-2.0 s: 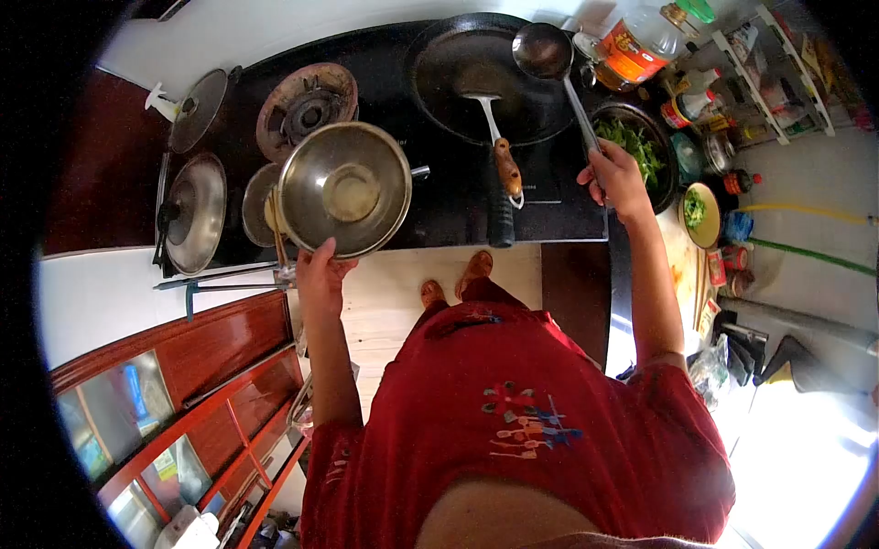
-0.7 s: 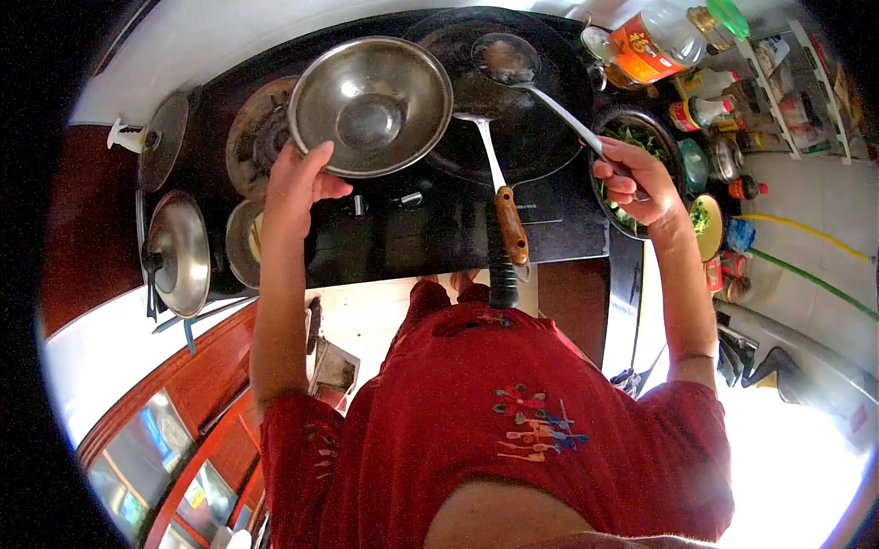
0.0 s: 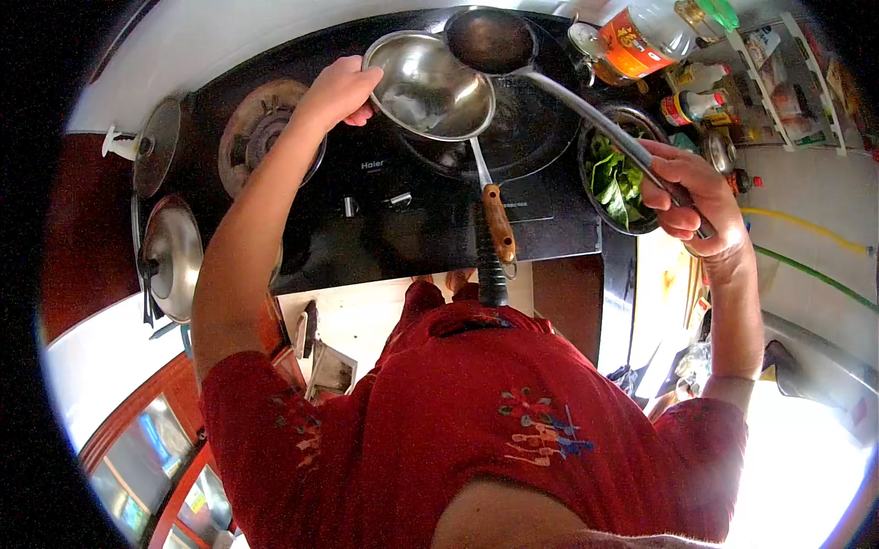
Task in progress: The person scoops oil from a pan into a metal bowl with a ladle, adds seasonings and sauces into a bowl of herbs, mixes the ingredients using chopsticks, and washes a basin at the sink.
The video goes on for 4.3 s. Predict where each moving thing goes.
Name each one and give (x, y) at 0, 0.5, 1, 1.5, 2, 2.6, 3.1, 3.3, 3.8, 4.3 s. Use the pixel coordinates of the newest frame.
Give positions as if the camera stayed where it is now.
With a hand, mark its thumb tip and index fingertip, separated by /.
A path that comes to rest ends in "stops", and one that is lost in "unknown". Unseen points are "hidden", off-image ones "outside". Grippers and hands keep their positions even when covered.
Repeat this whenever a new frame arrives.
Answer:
stainless steel bowl: (429, 86) (437, 82) (395, 79) (287, 124) (344, 110) (428, 93) (412, 91) (375, 90) (274, 141) (317, 144)
long-handled metal ladle: (570, 99) (565, 97) (584, 75) (546, 106) (557, 89) (558, 105) (581, 73) (572, 76) (542, 93) (553, 103)
left hand: (376, 70)/(374, 89) (377, 76)/(372, 79) (333, 86)/(332, 87) (236, 159)/(241, 158) (285, 137)/(288, 136) (368, 101)/(367, 103) (351, 105)/(352, 105) (311, 111)/(314, 106) (223, 181)/(224, 180) (260, 178)/(266, 172)
right hand: (661, 154)/(629, 148) (631, 190)/(625, 150) (628, 145)/(620, 121) (584, 141)/(573, 130) (639, 139)/(611, 124) (648, 192)/(624, 162) (634, 171)/(635, 128) (610, 147)/(610, 119) (580, 135)/(571, 118) (621, 144)/(598, 130)

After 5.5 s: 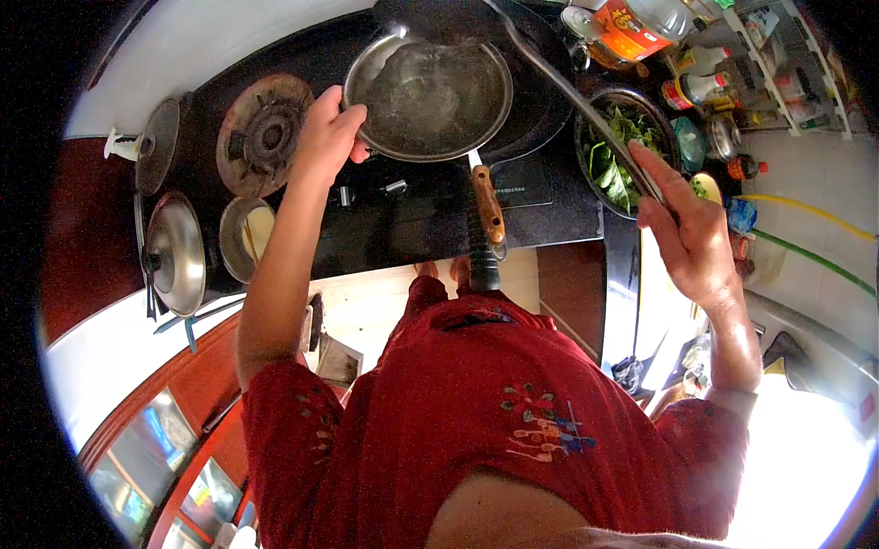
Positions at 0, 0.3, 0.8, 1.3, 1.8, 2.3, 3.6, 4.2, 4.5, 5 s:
stainless steel bowl: (429, 99) (382, 83) (273, 160) (315, 201) (356, 130) (449, 107) (688, 320) (691, 366) stops
long-handled metal ladle: (544, 71) (592, 60) (526, 54) (522, 86) (584, 65) (575, 129) (712, 362) (705, 397) (707, 412) (699, 409)
left hand: (362, 106)/(365, 108) (319, 109)/(323, 108) (230, 208)/(234, 207) (274, 242)/(275, 233) (296, 153)/(301, 148) (385, 98)/(388, 98) (675, 299)/(674, 296) (690, 346)/(690, 345) (693, 358)/(693, 356) (690, 358)/(687, 353)
right hand: (651, 202)/(646, 146) (670, 135)/(645, 107) (570, 110)/(564, 83) (580, 114)/(557, 104) (688, 137)/(647, 101) (662, 261)/(643, 207) (695, 426)/(699, 405) (671, 432)/(679, 426) (673, 440)/(680, 436) (664, 432)/(672, 431)

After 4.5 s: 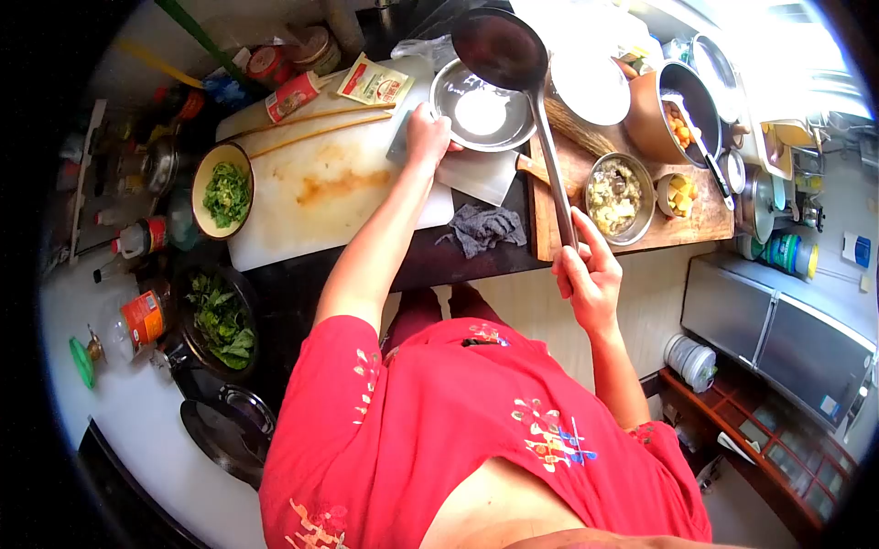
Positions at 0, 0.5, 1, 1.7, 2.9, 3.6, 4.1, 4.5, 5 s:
long-handled metal ladle: (538, 121) (543, 117) (545, 124) (326, 175) (329, 189) stops
left hand: (444, 118)/(445, 115) (456, 107)/(453, 108) (400, 229)/(404, 226) (366, 330)/(369, 323) (336, 432)/(336, 426) (331, 424)/(333, 416) (333, 389)/(334, 380) (342, 376)/(344, 367) (338, 378)/(337, 368)
right hand: (565, 252)/(575, 212) (560, 232)/(571, 202) (563, 217)/(568, 189) (397, 203)/(377, 177) (364, 366)/(359, 352) (370, 341)/(368, 327) (401, 319)/(399, 311) (410, 312)/(409, 300) (413, 303)/(411, 290)

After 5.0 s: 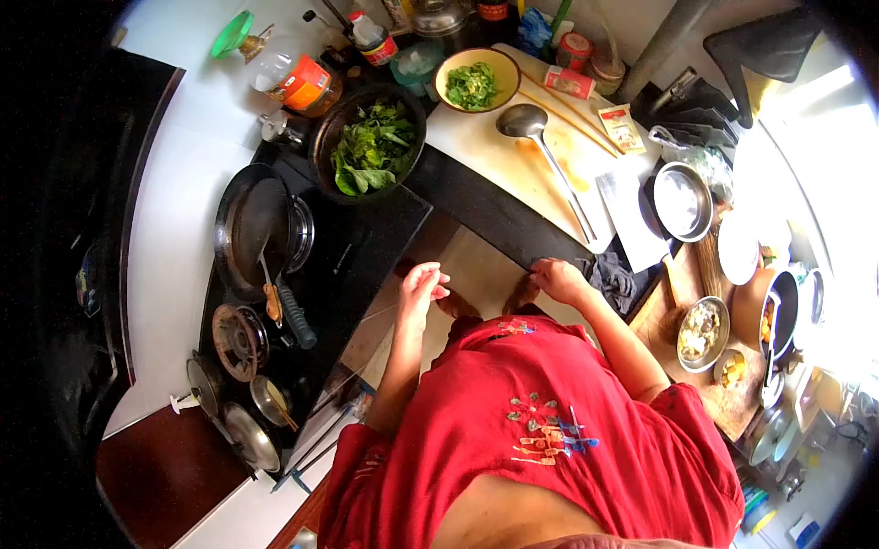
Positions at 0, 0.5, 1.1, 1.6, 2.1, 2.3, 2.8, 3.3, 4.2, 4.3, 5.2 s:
teal seasoning box with hinged lid: (418, 66) (418, 66) (418, 66) (418, 66) (418, 66) (414, 63) (404, 39) (456, 77) (478, 116) (472, 117) (438, 96)
small white seasoning spoon: hidden hidden hidden hidden hidden hidden hidden (480, 76) (516, 131) (508, 127) (475, 111)
left hand: (435, 272)/(438, 266) (451, 263)/(451, 258) (454, 190)/(430, 154) (416, 67)/(424, 81) (430, 75)/(437, 76) (417, 67)/(425, 74) (398, 55)/(410, 62) (407, 111)/(418, 112) (425, 127)/(430, 130) (419, 125)/(422, 128) (391, 101)/(392, 111)
right hand: (534, 279)/(537, 271) (541, 276)/(545, 272) (531, 227)/(536, 197) (491, 186)/(495, 178) (503, 205)/(508, 198) (512, 215)/(515, 208) (504, 207)/(507, 200) (538, 132)/(538, 129) (527, 147)/(538, 149) (517, 141)/(528, 140) (496, 108)/(502, 120)

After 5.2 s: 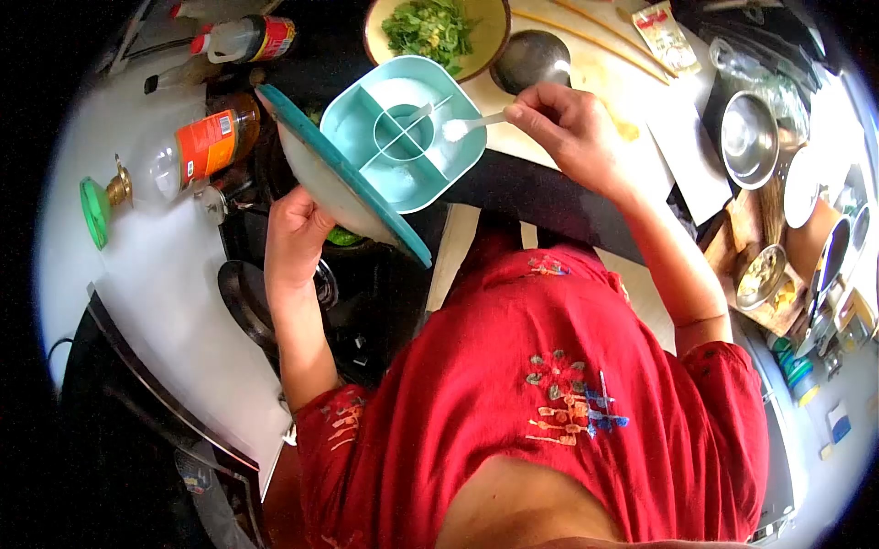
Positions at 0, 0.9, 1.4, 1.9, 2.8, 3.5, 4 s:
teal seasoning box with hinged lid: (404, 133) (324, 129) (353, 128) (364, 137) (343, 127) (324, 155) (340, 142)
small white seasoning spoon: (475, 124) (426, 9) (435, 101) (414, 142) (461, 35) outside (443, 4)
left hand: (337, 198)/(344, 187) (294, 205)/(295, 187) (307, 202)/(318, 197) (302, 202)/(311, 200) (311, 198)/(324, 186) (307, 225)/(327, 210) (313, 217)/(329, 208)
right hand: (512, 113)/(525, 121) (446, 20)/(457, 17) (462, 101)/(468, 93) (434, 137)/(443, 128) (506, 16)/(506, 28) outside outside/(500, 6)

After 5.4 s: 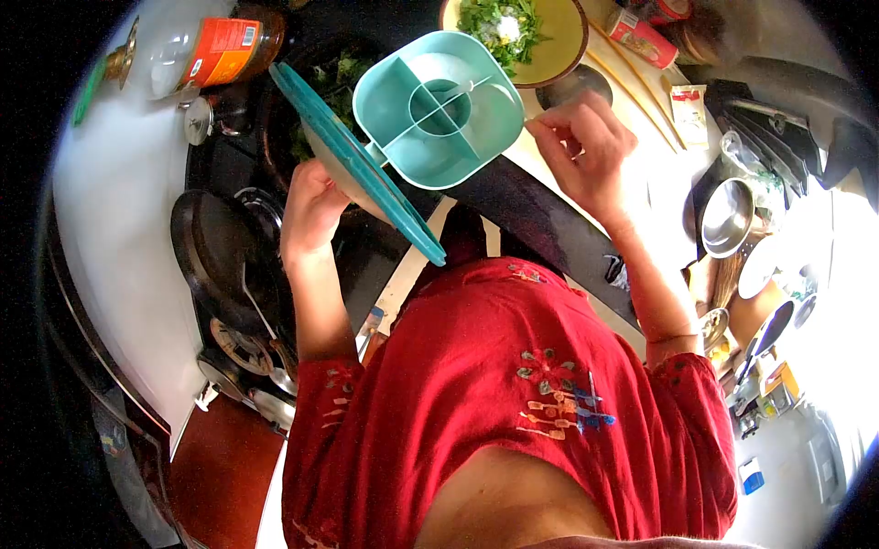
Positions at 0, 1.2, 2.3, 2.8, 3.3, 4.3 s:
teal seasoning box with hinged lid: (438, 108) outside outside stops
soy sauce bottle with red cap: outside outside outside outside hidden (543, 217)
left hand: (352, 163)/(370, 165) outside outside outside unknown
right hand: (534, 128)/(547, 129) (645, 118)/(621, 144) (615, 104)/(595, 131) (603, 110)/(582, 142) (659, 16)/outside (717, 170)/(705, 155)

